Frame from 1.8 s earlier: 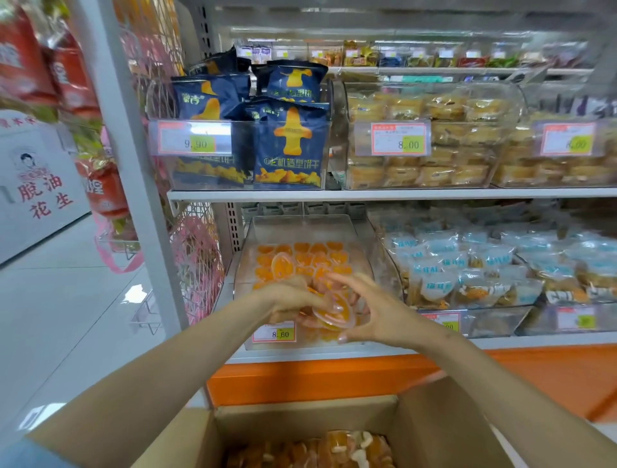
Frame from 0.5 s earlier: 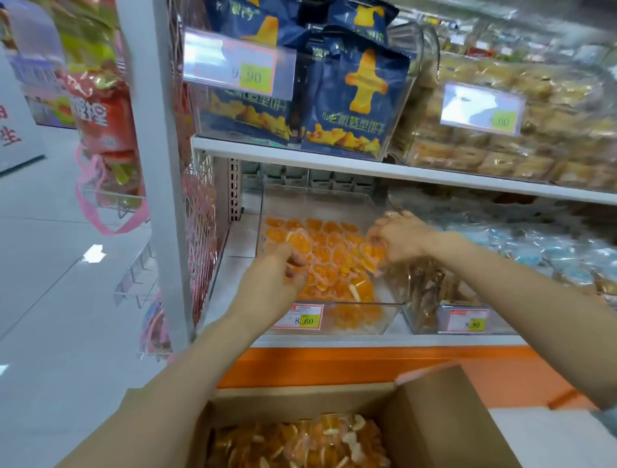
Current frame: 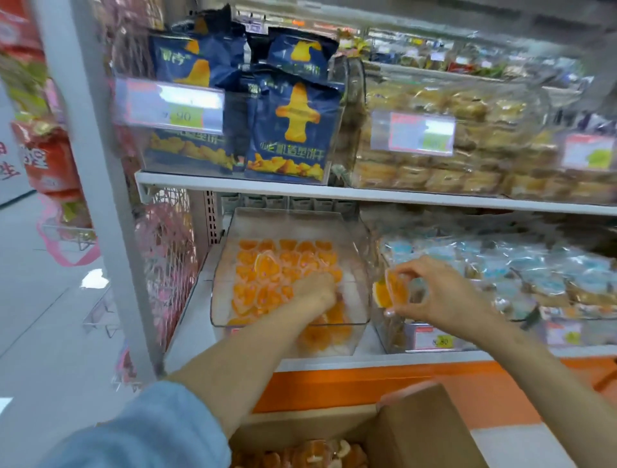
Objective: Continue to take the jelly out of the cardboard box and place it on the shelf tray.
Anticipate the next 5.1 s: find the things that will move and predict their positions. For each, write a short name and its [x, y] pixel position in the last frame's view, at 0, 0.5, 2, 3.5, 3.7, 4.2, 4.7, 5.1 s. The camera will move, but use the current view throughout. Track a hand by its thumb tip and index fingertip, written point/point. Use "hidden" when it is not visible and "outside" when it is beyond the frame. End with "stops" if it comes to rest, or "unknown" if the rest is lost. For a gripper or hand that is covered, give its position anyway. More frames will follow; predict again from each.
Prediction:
orange heart-shaped jelly cup: [390, 291] [395, 290] [336, 287] hidden hidden hidden hidden hidden
orange heart-shaped jelly cup: [267, 264] [267, 264] [267, 264] [299, 286] [305, 300] [341, 279] [343, 297] [345, 297]
left hand: [342, 289]/[327, 288] [312, 279]/[313, 277] [274, 298]/[275, 294] [290, 283]/[285, 286] [301, 292]/[291, 292] [274, 307]/[274, 284] [272, 297]/[280, 276] [316, 310]/[335, 280]
right hand: [381, 312]/[384, 272] [383, 311]/[388, 268] [336, 302]/[332, 278] [296, 306]/[295, 269] [302, 328]/[278, 276] [334, 291]/[334, 260] [335, 318]/[329, 287] [346, 314]/[336, 285]

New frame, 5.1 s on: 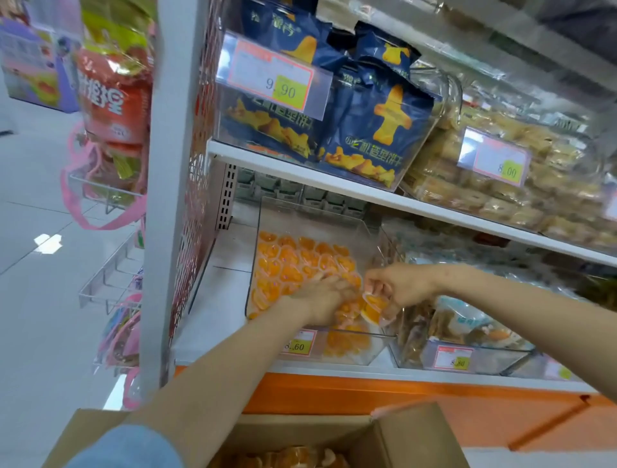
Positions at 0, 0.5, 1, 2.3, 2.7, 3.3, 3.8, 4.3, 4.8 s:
orange heart-shaped jelly cup: [374, 307] [364, 315] [366, 321] stops
orange heart-shaped jelly cup: hidden hidden hidden hidden hidden outside outside outside [338, 337]
orange heart-shaped jelly cup: hidden hidden hidden hidden hidden hidden outside outside [405, 363]
left hand: [342, 316]/[362, 288] [340, 320]/[358, 298] [339, 319]/[355, 285] [348, 325]/[350, 316] outside outside outside outside [332, 369]/[348, 345]
right hand: [378, 324]/[367, 293] [367, 328]/[357, 300] [367, 302]/[363, 305] [382, 369]/[383, 362] outside outside outside outside [416, 392]/[392, 351]

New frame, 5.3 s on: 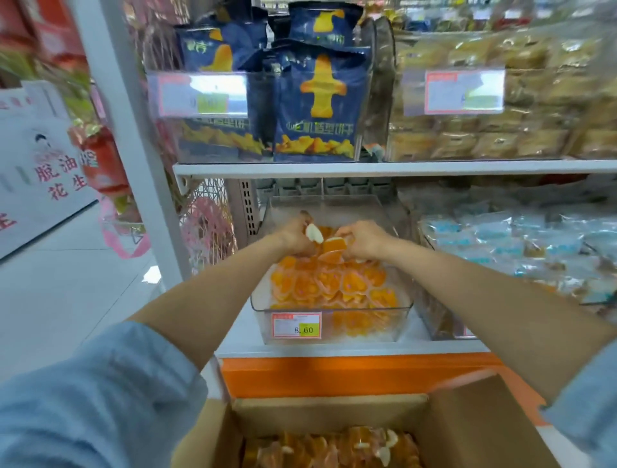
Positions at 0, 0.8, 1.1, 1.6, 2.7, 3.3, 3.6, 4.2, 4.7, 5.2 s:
orange heart-shaped jelly cup: [311, 236] [312, 257] [309, 258] [320, 262] [307, 251] [313, 254] [313, 258] [315, 271] [336, 277] [334, 296]
orange heart-shaped jelly cup: [334, 247] [367, 252] [362, 251] [358, 251] [337, 276] [350, 292] [352, 293] [355, 294] [359, 301] [359, 301]
left hand: [316, 251]/[315, 230] [327, 270]/[324, 255] [323, 264]/[319, 253] [329, 265]/[326, 254] [311, 237]/[312, 243] [318, 243]/[318, 247] [317, 246]/[317, 251] [320, 264]/[321, 266] [335, 265]/[324, 268] [323, 289]/[315, 295]
right hand: [338, 257]/[331, 238] [360, 257]/[355, 246] [356, 248]/[355, 238] [359, 248]/[354, 245] [339, 279]/[338, 267] [353, 292]/[353, 287] [360, 289]/[358, 286] [368, 291]/[364, 284] [340, 269]/[340, 265] [348, 259]/[346, 256]

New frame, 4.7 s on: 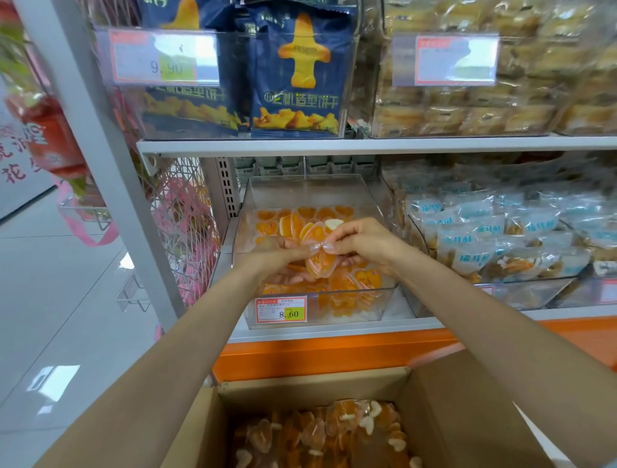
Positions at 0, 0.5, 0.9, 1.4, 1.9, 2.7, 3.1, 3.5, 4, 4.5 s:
orange heart-shaped jelly cup: [321, 260] [319, 279] stops
orange heart-shaped jelly cup: [334, 226] [334, 226] [334, 226] [336, 227] [319, 243] [290, 247] [291, 249] [290, 247] [295, 243] [295, 243]
left hand: [320, 248]/[308, 252] [308, 272]/[300, 279] [305, 280]/[296, 285] [308, 273]/[294, 283] [325, 247]/[325, 216] [298, 240]/[290, 233] stops
right hand: [325, 252]/[325, 248] [333, 242]/[330, 238] [344, 233]/[333, 230] [339, 231]/[334, 219] [315, 229]/[316, 232] [352, 231]/[354, 238] [347, 242]/[345, 245] [348, 244]/[346, 246] [355, 250]/[352, 253] [366, 259]/[366, 263]

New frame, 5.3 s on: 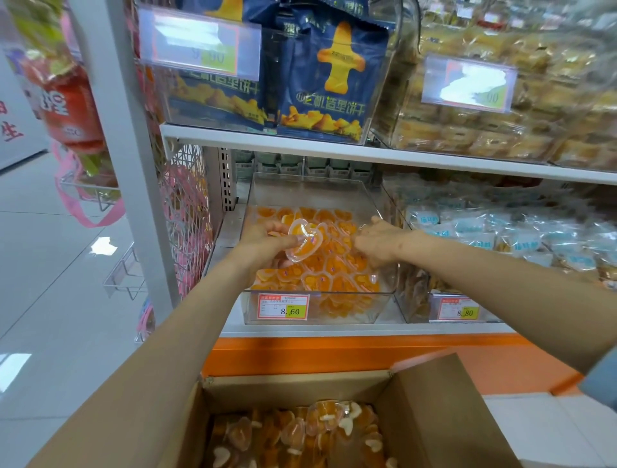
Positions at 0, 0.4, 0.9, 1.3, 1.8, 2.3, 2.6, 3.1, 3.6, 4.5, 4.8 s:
orange heart-shaped jelly cup: [303, 240] [302, 239] [301, 239] [299, 238] [290, 243] [283, 263] [275, 264] [287, 265] hidden hidden hidden
orange heart-shaped jelly cup: hidden hidden hidden hidden hidden [318, 234] [318, 234] [313, 233] [301, 224] [302, 262] [299, 264]
left hand: [305, 238]/[295, 230] [304, 236]/[294, 228] [303, 236]/[292, 232] [302, 233]/[296, 238] [281, 238]/[276, 235] [240, 222]/[243, 223] [244, 222]/[249, 221] [262, 228]/[264, 229] [290, 232]/[285, 231] [273, 247]/[274, 247] [274, 243]/[276, 242]
right hand: [362, 261]/[355, 254] [362, 270]/[362, 266] [362, 258]/[367, 263] [310, 230]/[309, 228] [298, 238]/[300, 234] [271, 269]/[274, 267] [271, 268]/[271, 265] [324, 230]/[305, 212] [303, 228]/[305, 225] [291, 271]/[300, 273] [288, 275]/[307, 262]

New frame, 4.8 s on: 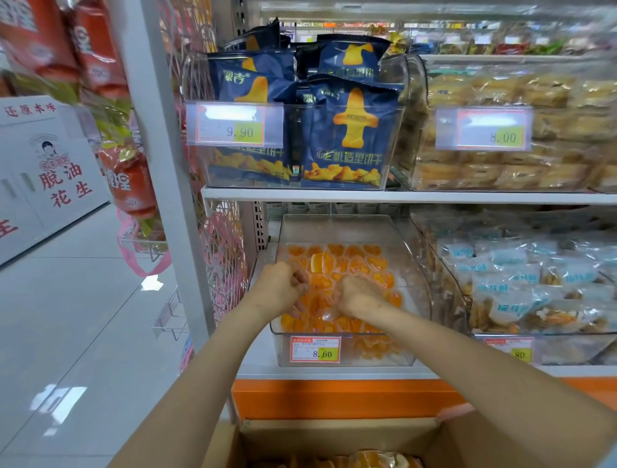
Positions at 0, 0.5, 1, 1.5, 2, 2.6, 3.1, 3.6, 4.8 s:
orange heart-shaped jelly cup: [321, 262] [321, 262] [321, 262] [321, 262] [320, 261] [299, 238] [297, 243] [297, 243] hidden
left hand: [304, 285]/[306, 283] [296, 313]/[308, 305] [297, 312]/[309, 303] [297, 315]/[312, 302] [311, 278]/[305, 263] [288, 287]/[283, 254] [295, 287]/[288, 261] outside outside
right hand: [320, 315]/[338, 301] [334, 309]/[324, 299] [326, 324]/[325, 312] [330, 310]/[322, 305] [319, 270]/[327, 243] [288, 246]/[295, 234] [296, 239]/[302, 230] outside outside

